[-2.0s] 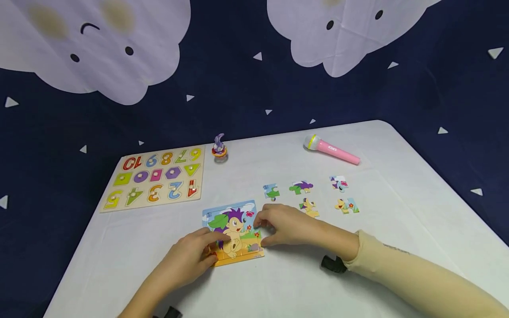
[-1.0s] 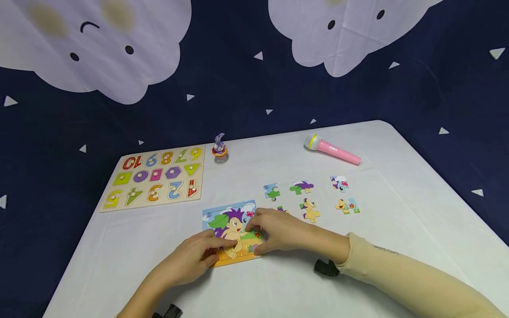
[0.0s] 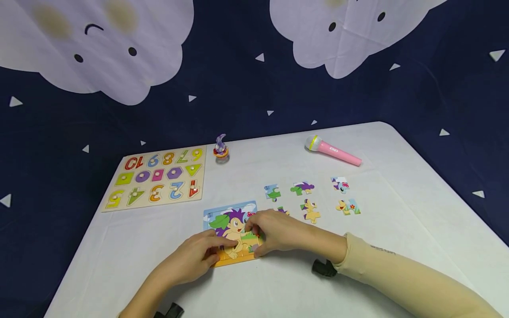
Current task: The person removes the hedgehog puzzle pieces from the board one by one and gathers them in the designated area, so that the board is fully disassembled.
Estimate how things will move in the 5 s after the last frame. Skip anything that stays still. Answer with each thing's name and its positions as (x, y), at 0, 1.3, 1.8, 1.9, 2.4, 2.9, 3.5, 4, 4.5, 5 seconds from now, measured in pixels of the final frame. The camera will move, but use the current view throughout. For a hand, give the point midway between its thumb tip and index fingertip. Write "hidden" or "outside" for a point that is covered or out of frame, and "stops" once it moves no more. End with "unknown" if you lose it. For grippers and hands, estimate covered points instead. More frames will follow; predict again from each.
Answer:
puzzle corner piece with gray rock and grass: (252, 245) (251, 244) (252, 244) (251, 244) (252, 244) (253, 243) (258, 240) (268, 234) (290, 224) (308, 222)
left hand: (229, 252) (228, 252) (228, 251) (228, 251) (228, 251) (228, 252) (228, 252) (228, 253) (219, 245) (218, 246)
right hand: (252, 246) (251, 244) (251, 244) (251, 244) (250, 243) (251, 241) (258, 240) (270, 234) (292, 224) (310, 221)

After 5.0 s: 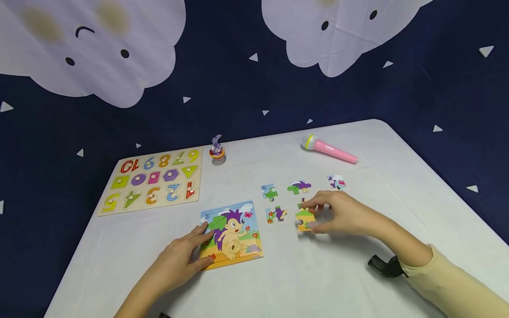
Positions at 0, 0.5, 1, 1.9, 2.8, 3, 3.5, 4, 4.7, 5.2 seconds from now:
puzzle corner piece with gray rock and grass: (305, 221) (325, 217) (347, 218) (354, 228) stops
right hand: (307, 219) (328, 217) (348, 218) (357, 229) (357, 230) (357, 230) (357, 231) (357, 229) (307, 208) (264, 222)

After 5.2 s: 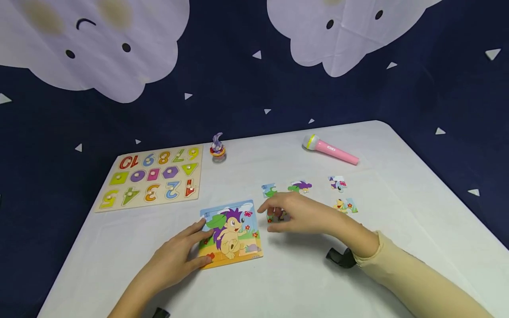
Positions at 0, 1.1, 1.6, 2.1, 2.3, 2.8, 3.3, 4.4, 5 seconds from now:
puzzle piece with hedgehog belly and feet: (230, 248) (230, 248) (230, 249) (230, 248) (230, 248) (230, 248) (231, 249) (231, 248) (241, 247)
right hand: (265, 222) (233, 248) (232, 249) (232, 252) (232, 253) (230, 253) (230, 254) (231, 250) (242, 251)

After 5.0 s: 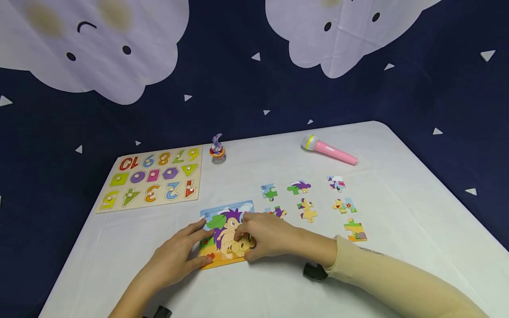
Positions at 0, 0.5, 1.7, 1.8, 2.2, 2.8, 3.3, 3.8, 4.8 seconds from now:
puzzle piece with hedgehog belly and feet: (241, 247) (252, 246) (277, 243) (282, 241) (301, 236) (317, 234) (318, 235) (318, 234) (316, 238)
right hand: (242, 251) (254, 248) (279, 245) (284, 245) (303, 240) (319, 237) (320, 237) (320, 238) (291, 227)

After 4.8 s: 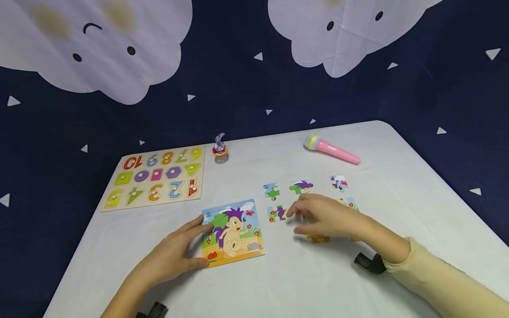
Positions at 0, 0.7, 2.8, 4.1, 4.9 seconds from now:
puzzle corner piece with red mushroom: (212, 252) (212, 252) (212, 252) (213, 251) (238, 236)
right hand: (293, 226) (246, 243) (218, 249) (217, 252) (240, 235)

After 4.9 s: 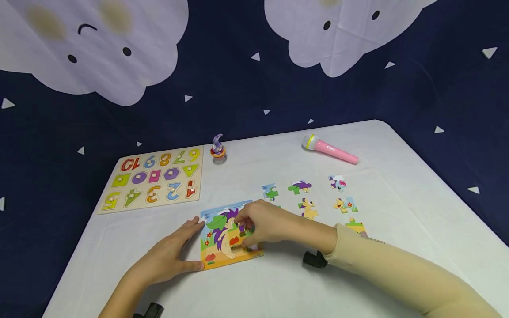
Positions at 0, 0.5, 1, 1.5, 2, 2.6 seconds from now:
puzzle corner piece with red mushroom: (236, 237) (259, 229) (275, 234) (280, 238) stops
right hand: (238, 236) (263, 229) (279, 235) (285, 239) stops

